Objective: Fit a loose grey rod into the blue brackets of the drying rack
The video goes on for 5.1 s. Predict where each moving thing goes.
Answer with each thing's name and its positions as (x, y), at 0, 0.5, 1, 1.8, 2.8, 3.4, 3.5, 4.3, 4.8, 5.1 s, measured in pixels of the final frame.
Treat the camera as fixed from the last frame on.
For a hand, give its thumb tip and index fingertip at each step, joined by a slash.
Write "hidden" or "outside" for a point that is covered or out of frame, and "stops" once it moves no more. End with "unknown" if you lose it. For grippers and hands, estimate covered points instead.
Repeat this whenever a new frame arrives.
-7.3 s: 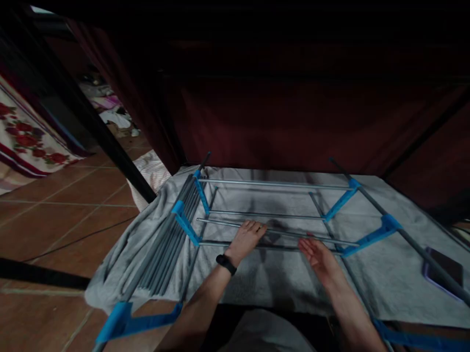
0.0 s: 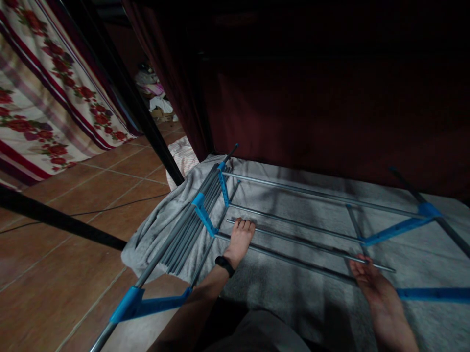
loose grey metal rod: (297, 240) (297, 240) (295, 238) (286, 236) (287, 235) (286, 235) (285, 236) (289, 240) (291, 241) (288, 239)
left hand: (250, 230)/(254, 228) (248, 230)/(253, 227) (256, 232)/(262, 230) (261, 235)/(261, 229) (260, 234)/(261, 230) (255, 234)/(264, 232) (255, 234)/(264, 232) (262, 238)/(265, 233) stops

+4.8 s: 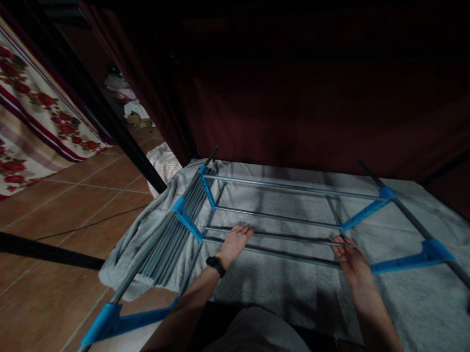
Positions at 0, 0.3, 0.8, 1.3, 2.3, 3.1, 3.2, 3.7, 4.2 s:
loose grey metal rod: (278, 236) (274, 235) (272, 234) (272, 231) (271, 227) (277, 227) (273, 227) (283, 228) (281, 227)
left hand: (246, 237)/(254, 234) (246, 236)/(254, 233) (245, 235)/(252, 230) (247, 232)/(248, 229) (243, 228)/(244, 226) (232, 226)/(236, 223) (229, 225)/(234, 221) (233, 226)/(240, 215) (245, 223)/(245, 225)
right hand: (343, 244)/(347, 241) (344, 243)/(348, 241) (345, 242)/(348, 242) (349, 240)/(349, 239) (347, 237)/(351, 240) (347, 238)/(350, 241) (344, 237)/(347, 240) (334, 238)/(337, 237) (336, 241)/(338, 240)

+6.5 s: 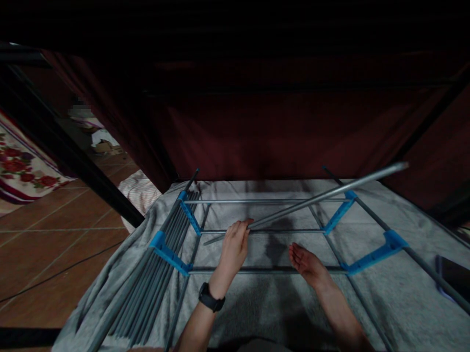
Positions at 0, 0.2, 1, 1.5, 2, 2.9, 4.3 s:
loose grey metal rod: (273, 216) (268, 229) (258, 244) (262, 245) (268, 246) stops
left hand: (248, 232)/(255, 222) (242, 238)/(252, 228) (240, 251)/(252, 242) (235, 251)/(245, 242) (223, 253)/(230, 245) (229, 250)/(233, 244) (230, 250)/(234, 248)

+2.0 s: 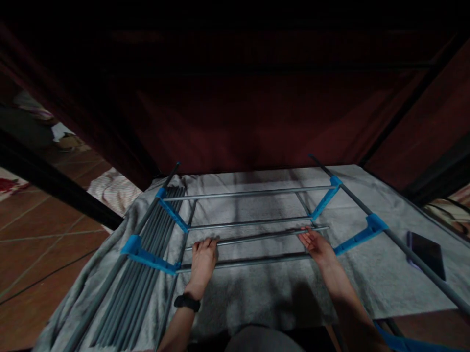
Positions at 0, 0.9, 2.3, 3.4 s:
left hand: (211, 250)/(219, 240) (218, 245)/(222, 240) (219, 246)/(223, 243) (199, 245)/(201, 240)

